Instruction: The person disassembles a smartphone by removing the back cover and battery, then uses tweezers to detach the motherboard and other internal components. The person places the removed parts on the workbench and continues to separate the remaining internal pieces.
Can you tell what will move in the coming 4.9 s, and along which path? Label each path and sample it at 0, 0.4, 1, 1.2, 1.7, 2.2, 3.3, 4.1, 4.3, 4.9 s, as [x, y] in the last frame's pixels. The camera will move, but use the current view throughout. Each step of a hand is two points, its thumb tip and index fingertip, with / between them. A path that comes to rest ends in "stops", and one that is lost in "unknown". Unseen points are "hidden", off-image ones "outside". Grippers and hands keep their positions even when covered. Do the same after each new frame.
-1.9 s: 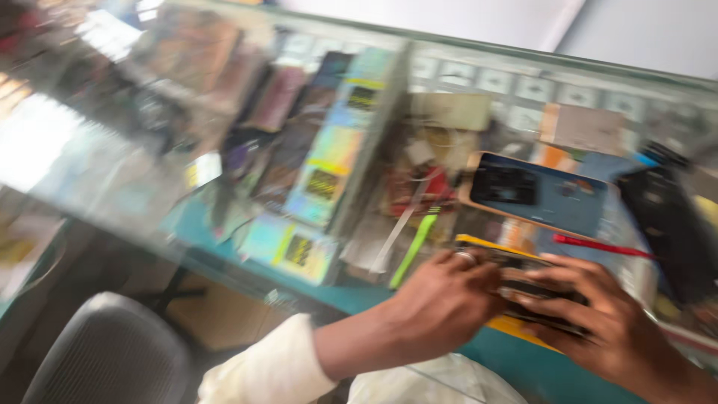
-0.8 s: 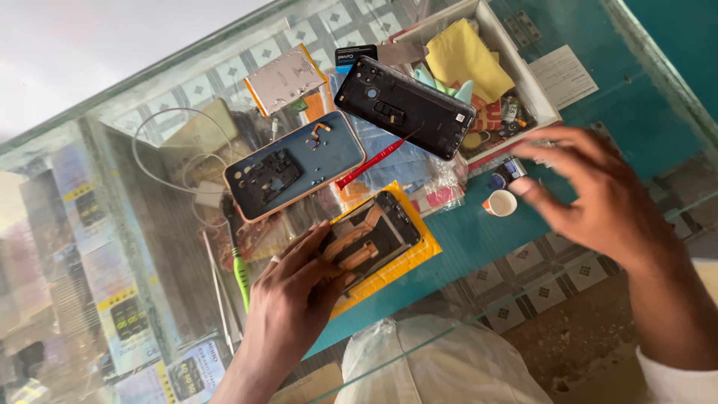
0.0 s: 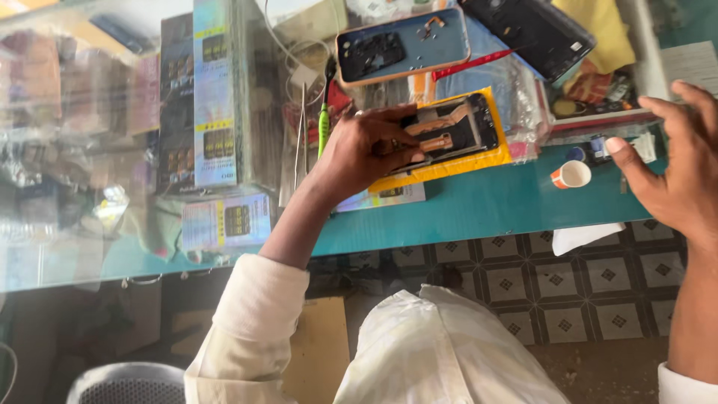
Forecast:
opened smartphone chassis: [435, 134] [435, 124] [420, 92] [422, 85] [433, 85] [415, 83] [402, 88] [404, 81] stops
clear plastic bottle: hidden hidden hidden hidden outside [652, 65] [611, 79] stops
left hand: [414, 160]/[414, 142] [413, 148]/[414, 132] [395, 121]/[396, 109] [397, 118]/[396, 106] [408, 115]/[409, 101] [384, 112]/[386, 105] [393, 93]/[394, 83] [398, 88]/[399, 74] [386, 98]/[390, 71] [393, 100]/[386, 43]
right hand: [611, 144]/[651, 110] [457, 283]/[458, 288] [363, 157]/[370, 154] [393, 173]/[401, 169] [602, 144]/[621, 133] [614, 99]/[631, 78] [418, 117]/[412, 103] [414, 108]/[409, 96] [413, 111]/[410, 99] [406, 118]/[408, 103]

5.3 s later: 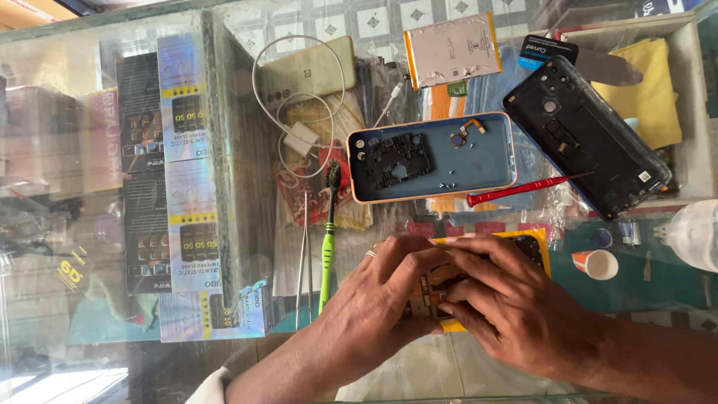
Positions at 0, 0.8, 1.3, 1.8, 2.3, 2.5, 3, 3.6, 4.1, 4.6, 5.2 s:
opened smartphone chassis: [451, 282] [452, 282] [458, 280] [471, 281] [448, 291] [440, 296] [426, 299] [424, 297] [423, 295] [441, 296] [447, 319]
left hand: [442, 332]/[447, 251] [443, 333]/[452, 265] [447, 327]/[452, 258] [442, 333]/[451, 311] [414, 344]/[422, 314] [407, 351]/[415, 316] [396, 354]/[404, 318] [392, 348]/[402, 316] [392, 349]/[402, 317] [393, 350]/[407, 317] [403, 385]/[412, 350]
right hand: [452, 316]/[455, 298] [455, 316]/[455, 294] [464, 332]/[450, 314] [524, 339]/[505, 314] [476, 316]/[454, 297] [441, 303]/[414, 287] [418, 307]/[406, 293] [424, 309]/[393, 293] [442, 310]/[416, 292] [522, 333]/[504, 313] [488, 367]/[476, 300]

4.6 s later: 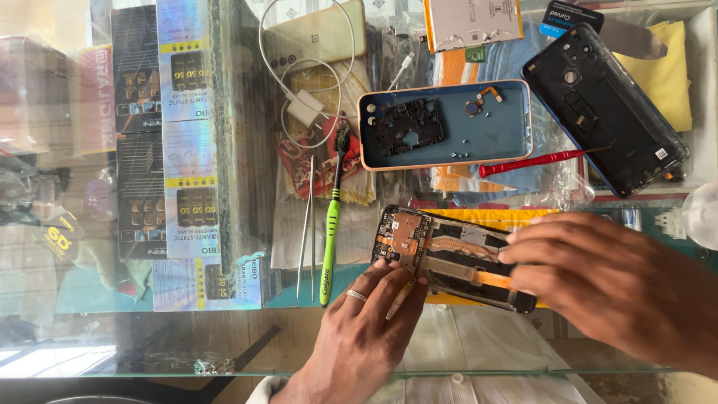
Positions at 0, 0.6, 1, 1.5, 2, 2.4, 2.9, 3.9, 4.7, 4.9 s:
opened smartphone chassis: [454, 259] [462, 280] [477, 264] [486, 269] [547, 315] [547, 310] [524, 311] [523, 323] stops
left hand: [403, 313]/[418, 279] [414, 345]/[426, 309] [458, 393]/[353, 341] [534, 339]/[493, 211] [560, 399]/[542, 249] outside/[549, 258] outside/[502, 246] outside/[503, 253] [509, 401]/[505, 247] [510, 403]/[510, 250]
right hand: [536, 299]/[520, 277] [500, 332]/[494, 262] [528, 337]/[525, 275] [541, 314]/[517, 275] [555, 362]/[539, 252] [558, 353]/[534, 257] [540, 347]/[522, 292] [524, 357]/[524, 308] stops

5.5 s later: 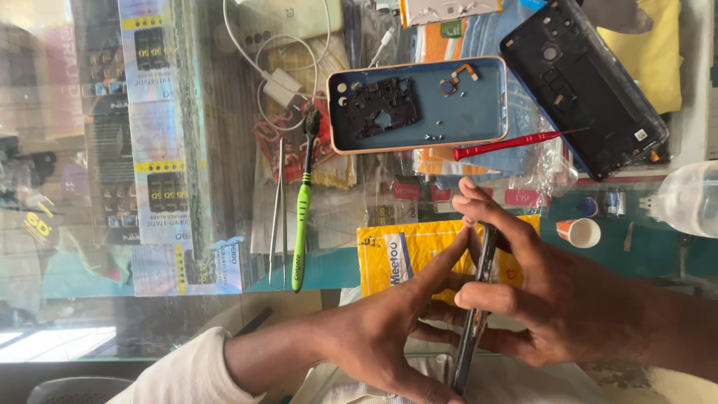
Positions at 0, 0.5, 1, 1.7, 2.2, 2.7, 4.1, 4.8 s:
opened smartphone chassis: [475, 309] [459, 316] [328, 375] [259, 371] [344, 294] [369, 263] [375, 259] [377, 262]
metal tweezers: [277, 213] [277, 213] [277, 213] [482, 248] [627, 273] [630, 212] [513, 330] [564, 335]
left hand: outside/[463, 229] outside/[452, 243] [266, 403]/[361, 306] [214, 335]/[269, 276] [368, 318]/[322, 252] [372, 274]/[345, 233] [388, 270]/[349, 231] [397, 275]/[352, 232]
right hand: [471, 335]/[465, 294] [495, 369]/[473, 271] [288, 251]/[252, 225] [390, 179]/[369, 175] [569, 261]/[572, 229] [596, 247]/[625, 176] [501, 341]/[499, 327] [487, 316]/[487, 291]

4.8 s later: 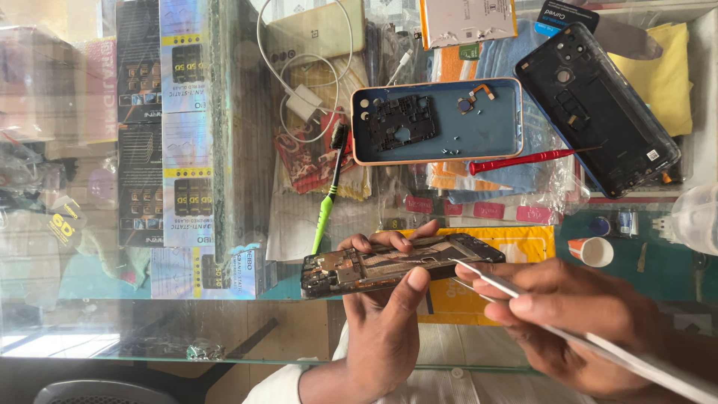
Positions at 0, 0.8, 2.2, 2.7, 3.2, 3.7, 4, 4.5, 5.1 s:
opened smartphone chassis: [401, 265] [405, 263] [416, 290] [431, 271] [440, 328] [432, 345] [427, 357] [424, 353] [417, 352]
metal tweezers: [583, 339] [600, 243] [595, 260] [565, 213] [578, 272] [553, 309] [574, 351] [561, 341] [551, 342]
left hand: [421, 277]/[377, 236] [437, 282]/[380, 229] [454, 321]/[474, 264] [473, 304]/[408, 225] [420, 297]/[441, 282] [455, 395]/[434, 292] outside/[433, 320] outside/[432, 318] outside/[425, 307]
right hand: [507, 319]/[509, 293] [520, 276]/[529, 241] [564, 285]/[543, 267] [522, 255]/[521, 242] [539, 326]/[536, 315] [521, 348]/[520, 337] [529, 379]/[530, 365] [510, 378]/[514, 365] [503, 375]/[508, 364]

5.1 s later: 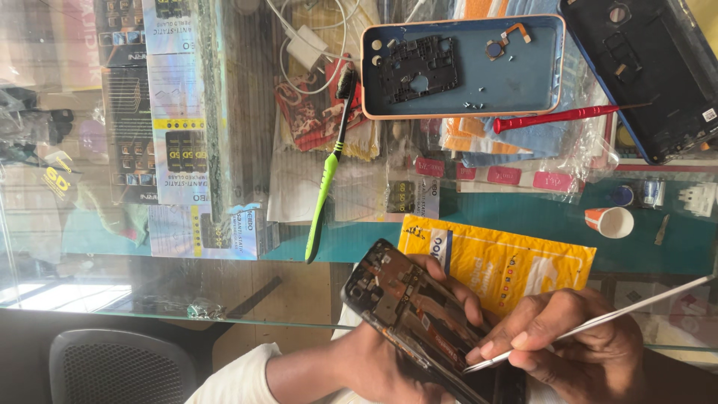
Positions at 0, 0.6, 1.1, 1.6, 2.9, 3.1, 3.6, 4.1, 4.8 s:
opened smartphone chassis: [426, 325] [426, 311] [427, 329] [422, 328] [422, 328] [417, 331] [417, 270] [426, 248] [436, 239]
metal tweezers: [586, 325] [581, 279] [576, 310] [572, 315] [572, 316] [576, 321] [714, 334] [545, 349] [545, 344]
left hand: [444, 402]/[436, 278] [439, 361]/[416, 242] [435, 402]/[432, 273] outside/[427, 302] [436, 394]/[432, 288] [438, 391]/[421, 286] [445, 314]/[398, 221] [452, 281]/[406, 212] [459, 268]/[413, 209]
right hand: [522, 356]/[530, 345] [520, 313]/[523, 300] [518, 347]/[525, 335] [514, 348]/[519, 338] [506, 359]/[515, 348] [504, 359]/[515, 349] [683, 344]/outside [535, 349]/[543, 332] [518, 356]/[513, 332]

